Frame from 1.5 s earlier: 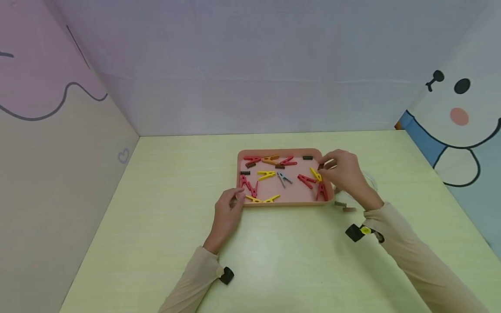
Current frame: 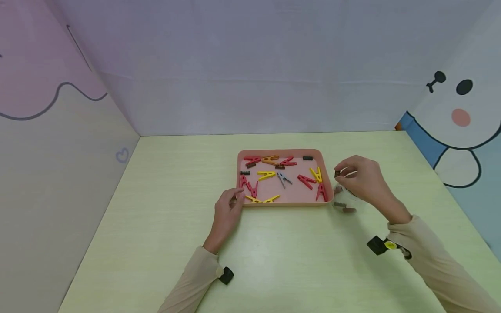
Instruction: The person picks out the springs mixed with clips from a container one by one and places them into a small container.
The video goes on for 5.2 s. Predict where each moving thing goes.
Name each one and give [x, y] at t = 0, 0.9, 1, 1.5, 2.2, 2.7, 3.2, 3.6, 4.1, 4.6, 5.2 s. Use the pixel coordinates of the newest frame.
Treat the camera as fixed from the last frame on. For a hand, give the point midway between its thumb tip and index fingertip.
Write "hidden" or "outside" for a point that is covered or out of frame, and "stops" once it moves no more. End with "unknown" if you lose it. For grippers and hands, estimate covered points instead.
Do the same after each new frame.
small dark coil spring: [337, 173] [346, 176] [347, 177] [350, 181] hidden hidden hidden hidden hidden hidden hidden
right hand: [335, 174] [344, 177] [345, 177] [347, 181] [348, 184] [341, 178] [330, 166] [322, 163] [315, 164] [307, 164] [304, 159]

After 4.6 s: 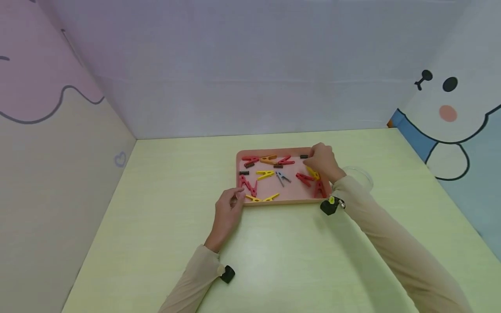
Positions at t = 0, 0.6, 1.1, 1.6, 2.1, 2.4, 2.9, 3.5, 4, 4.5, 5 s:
small dark coil spring: [304, 156] hidden hidden hidden hidden hidden hidden hidden [315, 155] [323, 161] [329, 165]
right hand: [305, 162] [301, 157] [299, 155] [299, 155] [302, 154] [305, 155] [308, 157] [309, 157] [313, 159] [319, 163] [326, 168]

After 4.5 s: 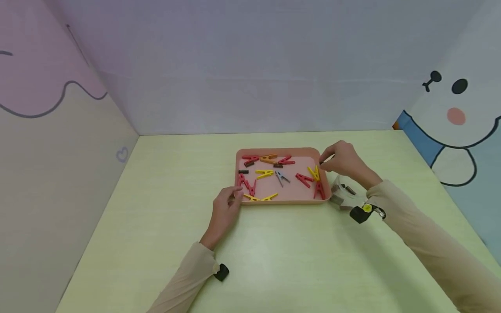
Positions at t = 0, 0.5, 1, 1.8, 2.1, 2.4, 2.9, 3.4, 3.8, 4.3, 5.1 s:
small dark coil spring: [322, 163] [328, 167] [338, 170] [352, 179] [355, 183] [358, 184] [360, 183] hidden hidden hidden hidden
right hand: [318, 165] [324, 169] [335, 174] [350, 183] [352, 186] [354, 187] [356, 186] [359, 189] [354, 186] [343, 177] [314, 168]

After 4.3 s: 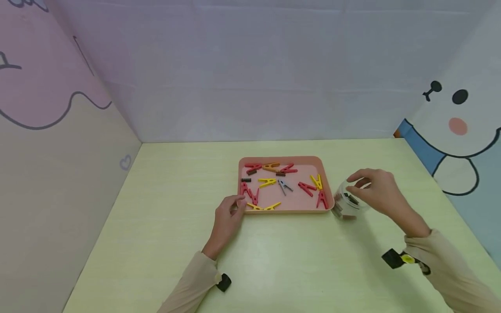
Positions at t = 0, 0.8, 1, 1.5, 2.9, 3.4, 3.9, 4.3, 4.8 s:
right hand: [346, 186] [317, 176] [309, 176] [296, 172] [277, 174] [277, 172] [281, 172] [284, 175] [285, 176]

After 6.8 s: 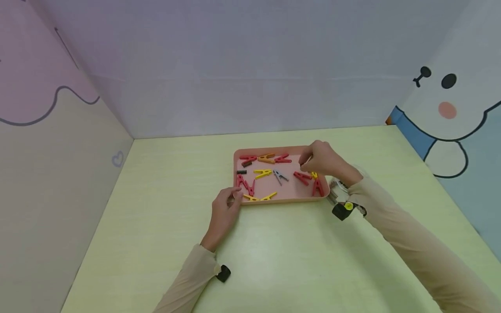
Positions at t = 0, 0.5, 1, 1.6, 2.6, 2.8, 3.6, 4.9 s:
small dark coil spring: [301, 166] [307, 166] [314, 167] [324, 170] [341, 172] [343, 173] [352, 179] hidden
right hand: [299, 167] [304, 169] [312, 170] [321, 172] [338, 174] [340, 175] [349, 182] [344, 178]

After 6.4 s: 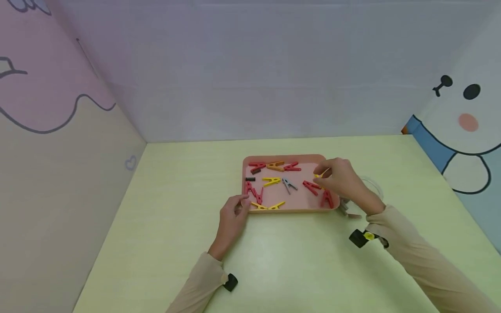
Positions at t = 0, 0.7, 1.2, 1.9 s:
right hand: [313, 178] [291, 174] [280, 173] unknown

